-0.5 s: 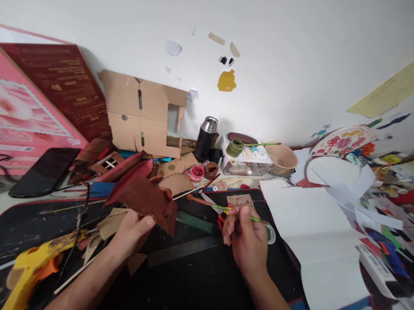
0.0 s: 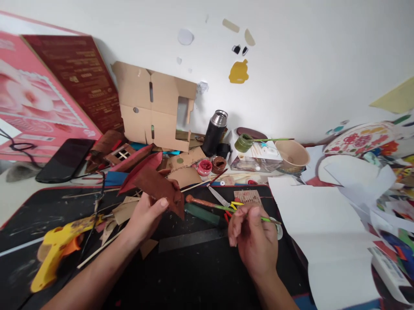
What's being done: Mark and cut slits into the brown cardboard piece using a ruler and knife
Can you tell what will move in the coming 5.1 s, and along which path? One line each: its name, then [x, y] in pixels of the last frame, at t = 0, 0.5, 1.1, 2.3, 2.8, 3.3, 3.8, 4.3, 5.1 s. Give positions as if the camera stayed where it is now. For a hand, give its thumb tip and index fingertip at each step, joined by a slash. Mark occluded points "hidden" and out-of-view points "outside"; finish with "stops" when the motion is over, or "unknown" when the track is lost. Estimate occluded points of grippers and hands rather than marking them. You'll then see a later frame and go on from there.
brown painted cardboard piece: [158, 189] [163, 191] [164, 193] [163, 189] [163, 191] [160, 190] [162, 193] [169, 198] [172, 197]
green paintbrush with brown-stained tip: [232, 209] [228, 220] [228, 224] [231, 218] [228, 221] [241, 213] [249, 180] [241, 172] [243, 182]
left hand: [167, 197]/[173, 174] [174, 199]/[171, 176] [177, 203]/[171, 176] [173, 198]/[172, 178] [175, 199]/[171, 176] [171, 198]/[172, 177] [168, 202]/[176, 179] [155, 204]/[174, 179] [167, 184]/[179, 186]
right hand: [254, 205]/[237, 215] [246, 217]/[230, 227] [243, 221]/[226, 231] [247, 216]/[230, 225] [242, 218]/[225, 227] [259, 209]/[243, 217] [252, 175]/[241, 181] [237, 166]/[230, 174] unknown

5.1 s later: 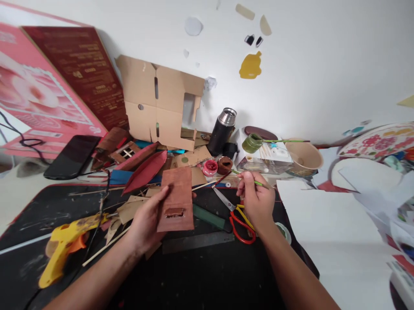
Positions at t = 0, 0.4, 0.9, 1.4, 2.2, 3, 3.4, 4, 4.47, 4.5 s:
brown painted cardboard piece: [176, 199] [178, 191] [178, 190] [179, 191] [182, 183] stops
green paintbrush with brown-stained tip: [251, 188] [253, 195] [252, 208] [252, 210] [251, 218] [243, 218] [244, 218] [244, 220] [251, 218] [252, 218]
left hand: [171, 186]/[184, 188] [167, 186]/[177, 179] [182, 217]/[181, 176] [180, 209]/[179, 178] [178, 197]/[182, 181] stops

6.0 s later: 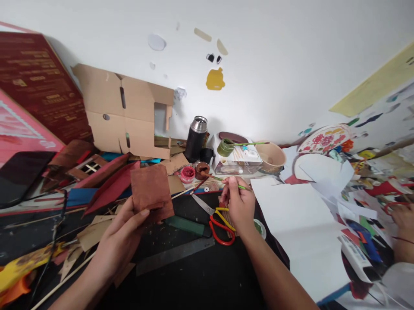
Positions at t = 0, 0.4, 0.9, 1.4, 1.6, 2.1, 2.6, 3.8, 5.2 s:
brown painted cardboard piece: [152, 193] [157, 196] [161, 196] [159, 199] [157, 199] [154, 195] [156, 196] [171, 208] [176, 203]
green paintbrush with brown-stained tip: [230, 183] [220, 175] [219, 174] [212, 182] stops
left hand: [149, 206]/[152, 191] [152, 206]/[158, 196] [156, 209]/[162, 198] [154, 212]/[160, 199] [153, 212]/[160, 198] [149, 208]/[156, 195] [151, 205]/[157, 196] [167, 219]/[172, 204] [163, 219]/[158, 209]
right hand: [231, 176]/[221, 184] [220, 169]/[214, 177] [221, 174]/[220, 172] [220, 199]/[212, 200] [201, 203]/[194, 208] [177, 195]/[174, 204] [186, 195]/[180, 204] [187, 198]/[186, 206] [192, 195]/[194, 210]

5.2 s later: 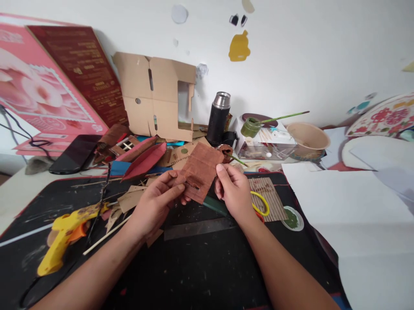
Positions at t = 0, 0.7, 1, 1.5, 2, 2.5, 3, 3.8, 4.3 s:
brown painted cardboard piece: [201, 172] [200, 172] [200, 171] [202, 172] [207, 169] [206, 170] [201, 174] [181, 162] [176, 158]
left hand: [188, 185]/[183, 177] [188, 184]/[188, 179] [190, 189]/[188, 179] [196, 197]/[193, 174] [181, 176]/[176, 191] [190, 186]/[194, 185] [198, 195]/[193, 199] [184, 180]/[180, 180] [183, 179]/[178, 176]
right hand: [216, 164]/[218, 182] [216, 164]/[218, 182] [217, 163]/[219, 182] [220, 163]/[219, 180] [227, 160]/[225, 178] [223, 161]/[223, 179] [219, 164]/[219, 179] [208, 173]/[202, 181] [226, 171]/[216, 179]

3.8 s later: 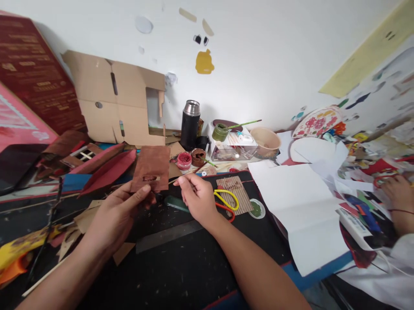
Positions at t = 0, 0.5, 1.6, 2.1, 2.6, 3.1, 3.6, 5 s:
large white paper sheet: [299, 214] [299, 214] [299, 214] [293, 196] [294, 193] [299, 192] [294, 190] [292, 186]
white tissue: hidden hidden hidden [274, 144] [272, 141] [267, 135] [250, 136] [217, 169]
colorful patterned tissue pack: hidden hidden hidden hidden hidden hidden [264, 130] [242, 122]
right hand: [180, 177]/[175, 186] [195, 174]/[188, 182] [266, 162]/[269, 160] [282, 143]/[283, 145] [286, 129]/[289, 139] [280, 119]/[282, 129] [266, 121]/[267, 136] [223, 166]/[223, 160]

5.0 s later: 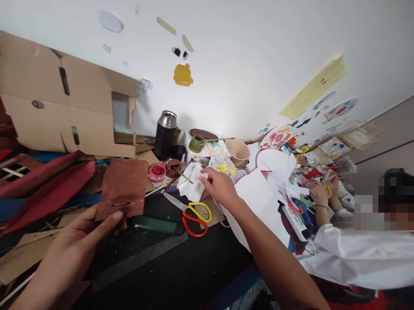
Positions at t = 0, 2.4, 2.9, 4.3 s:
brown painted cardboard piece: [124, 188] [122, 187] [118, 189] [134, 200]
white tissue: [193, 182] [227, 190] [164, 263] [163, 211]
left hand: [126, 212]/[120, 221] [121, 210]/[119, 222] [119, 212]/[118, 215] [123, 228]/[126, 219]
right hand: [198, 179]/[199, 173] [224, 157]/[215, 169] [153, 242]/[163, 247] [174, 218]/[176, 195]

